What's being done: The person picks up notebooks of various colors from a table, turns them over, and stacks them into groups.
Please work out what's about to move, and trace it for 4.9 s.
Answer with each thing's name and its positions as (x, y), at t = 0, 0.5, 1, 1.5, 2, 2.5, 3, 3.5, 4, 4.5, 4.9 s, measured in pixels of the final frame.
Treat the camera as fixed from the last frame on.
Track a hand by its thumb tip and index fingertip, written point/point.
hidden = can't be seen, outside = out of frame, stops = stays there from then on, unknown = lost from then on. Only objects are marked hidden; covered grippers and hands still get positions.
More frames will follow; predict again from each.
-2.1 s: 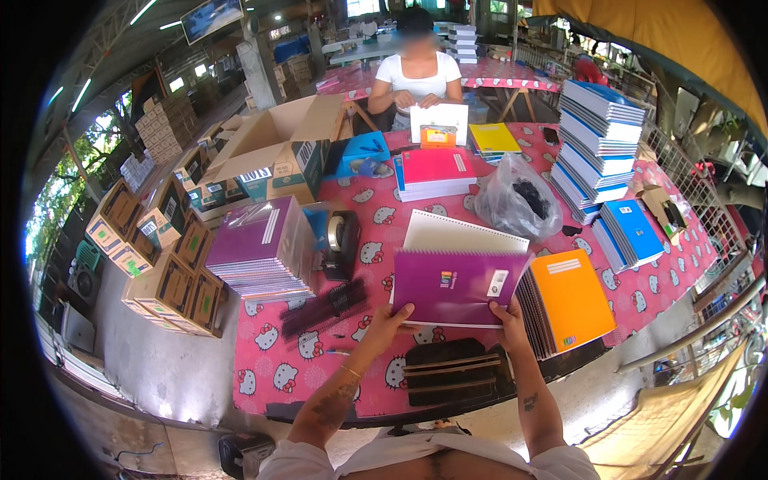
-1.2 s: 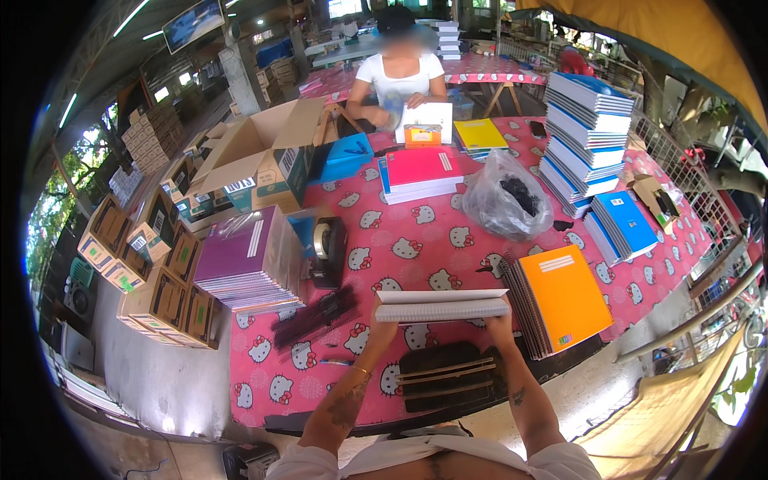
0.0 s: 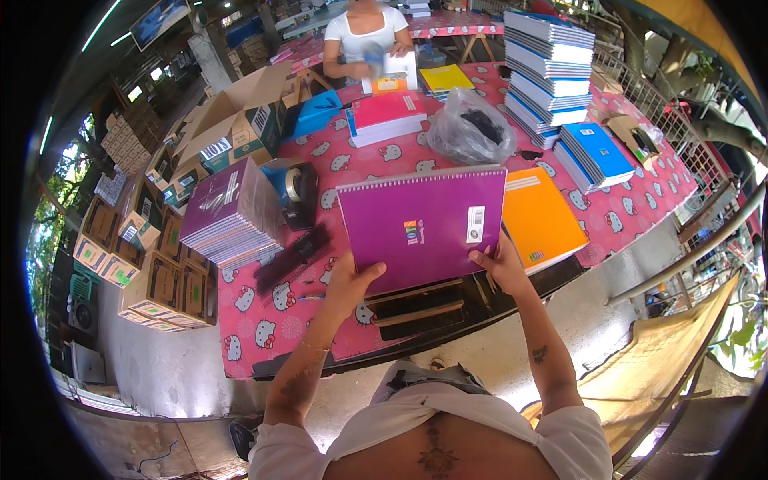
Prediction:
purple spiral notebook: (422, 228) (423, 246) (409, 290) (415, 260) (410, 256) (413, 252) (414, 253) (414, 253) (418, 252) (405, 250) (401, 254)
black spiral binding coil: hidden hidden hidden hidden hidden (293, 270) (314, 269) (326, 258) (345, 252) (357, 244) (363, 239)
left hand: (384, 264)/(379, 246) (379, 284)/(372, 266) (362, 302)/(357, 296) (373, 274)/(360, 254) (317, 253)/(314, 245) (326, 244)/(326, 231) (345, 250)/(343, 240) (349, 247)/(348, 237) (352, 247)/(352, 238) (356, 246)/(352, 236) (386, 276)/(364, 240)
right hand: (471, 252)/(474, 228) (464, 267)/(465, 247) (444, 297)/(450, 276) (455, 271)/(468, 245) (363, 276)/(358, 254) (364, 243)/(364, 238) (363, 242)/(363, 237) (364, 247)/(363, 238) (365, 253)/(361, 241) (382, 248)/(376, 240) (391, 246)/(388, 237)

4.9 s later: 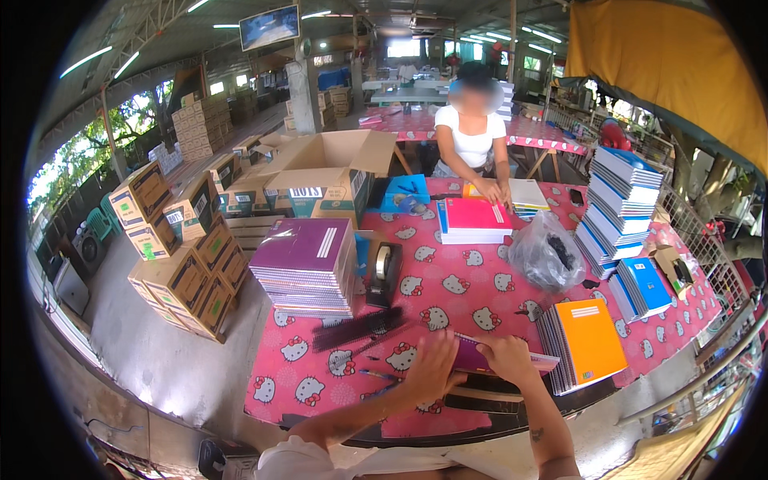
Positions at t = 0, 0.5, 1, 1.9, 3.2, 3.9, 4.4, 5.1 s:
purple spiral notebook: (486, 356) (489, 354) (492, 356) (499, 359) (483, 354) (485, 356) (498, 357) (510, 365)
blue-handled cutting pliers: (382, 382) (382, 382) (382, 382) (382, 382) (382, 382) (382, 382) (389, 383) (446, 384)
black spiral binding coil: (454, 336) (480, 340) (489, 341) (504, 349) (490, 337) (487, 343) (499, 340) (515, 355)
left hand: (466, 372)/(456, 337) (462, 372)/(453, 339) (470, 352)/(460, 317) (488, 355)/(485, 337) (514, 377)/(512, 338) (513, 387)/(503, 356) (395, 380)/(386, 362) (433, 367)/(448, 369)
right hand: (479, 348)/(477, 339) (500, 355)/(499, 343) (494, 354)/(493, 344) (515, 367)/(512, 351) (512, 363)/(510, 353) (510, 371)/(512, 358) (462, 387)/(459, 371) (468, 353)/(470, 348)

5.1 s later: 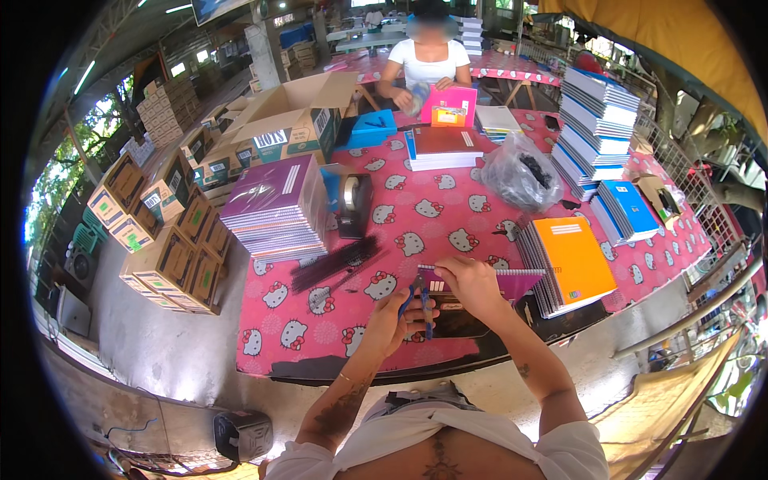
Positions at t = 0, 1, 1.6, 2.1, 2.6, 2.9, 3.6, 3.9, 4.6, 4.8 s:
purple spiral notebook: (486, 283) (631, 192) (571, 265) (567, 262) (558, 263) (560, 265) (568, 281) (580, 267) (575, 277) (575, 277)
stack of orange spiral notebooks: (568, 263) (568, 263) (568, 263) (568, 263) (557, 264) (557, 267) (562, 288) (564, 289) (559, 298) (559, 298)
black slotted notebook stand: (462, 318) (454, 293) (437, 235) stops
blue-handled cutting pliers: (418, 305) (434, 268) (454, 280) (454, 285) (454, 285) (454, 285) (454, 285) (457, 282) (526, 294) (526, 292)
black spiral binding coil: (490, 271) hidden (538, 262) (540, 258) (531, 266) (533, 269) (550, 302) (564, 287) stops
left hand: (405, 289)/(422, 291) (428, 277)/(428, 260) (451, 292)/(439, 276) (570, 303)/(561, 274) (551, 272)/(525, 260) (546, 264)/(522, 260) (517, 298)/(493, 280) (464, 292)/(454, 279) (527, 275)/(531, 284) (526, 274)/(530, 284)
right hand: (439, 272)/(442, 266) (676, 190)/(677, 178) (540, 271)/(532, 262) (575, 243)/(581, 222) (584, 239)/(576, 240) (591, 243)/(577, 253) (583, 249)/(573, 240) (528, 276)/(521, 248) (518, 256)/(515, 251) (519, 256)/(517, 252)

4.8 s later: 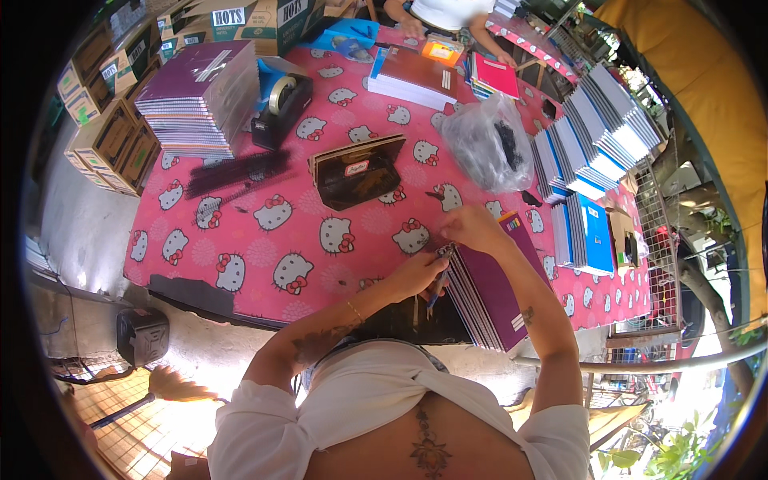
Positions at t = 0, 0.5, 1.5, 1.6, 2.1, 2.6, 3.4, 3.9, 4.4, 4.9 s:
blue-handled cutting pliers: (436, 283) (428, 290) stops
left hand: (446, 259)/(447, 271) (442, 267)/(440, 282) (442, 268)/(438, 281) (442, 266)/(439, 280) (443, 267)/(437, 284) (440, 265)/(436, 280) (441, 264)/(439, 278) (435, 267)/(431, 279) stops
right hand: (446, 234)/(446, 227) (444, 232)/(442, 225) (440, 228)/(439, 221) (438, 229)/(438, 223) (438, 232)/(440, 229) (434, 238)/(441, 233) (432, 238)/(441, 233) (431, 243)/(440, 236) stops

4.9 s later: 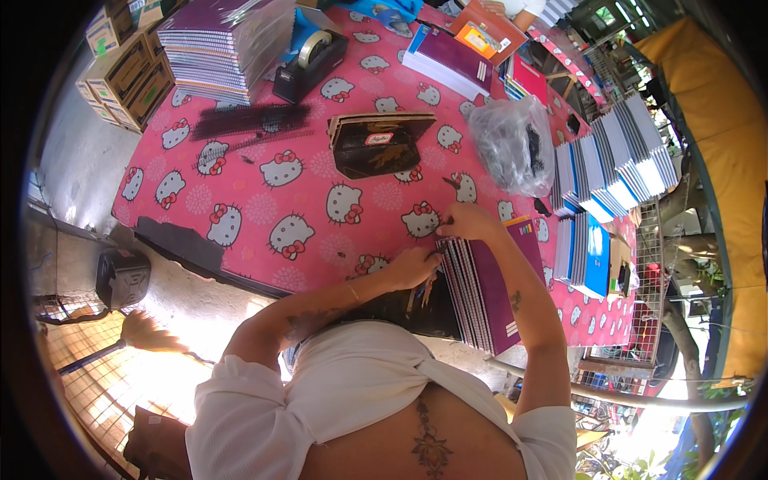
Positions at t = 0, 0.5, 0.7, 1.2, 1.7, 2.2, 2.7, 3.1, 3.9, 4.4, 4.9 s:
blue-handled cutting pliers: (427, 283) (426, 283) (427, 283) (426, 283) (426, 282) (425, 284) (425, 282) (424, 284) (422, 281) (394, 250) (412, 238)
left hand: (439, 256)/(433, 271) (435, 260)/(432, 271) (437, 256)/(433, 266) (439, 256)/(432, 266) (436, 257)/(434, 264) (436, 259)/(428, 268) (437, 257)/(432, 268) (435, 258)/(427, 274) (432, 254)/(435, 260) (404, 252)/(399, 262) (407, 237)/(407, 244)
right hand: (439, 233)/(450, 228) (436, 230)/(447, 226) (437, 229)/(447, 226) (437, 226)/(446, 222) (436, 228)/(444, 224) (436, 226)/(443, 219) (434, 234)/(446, 225) (432, 220)/(442, 215) (430, 233)/(439, 225) (491, 162)/(485, 167) (487, 200)/(494, 161)

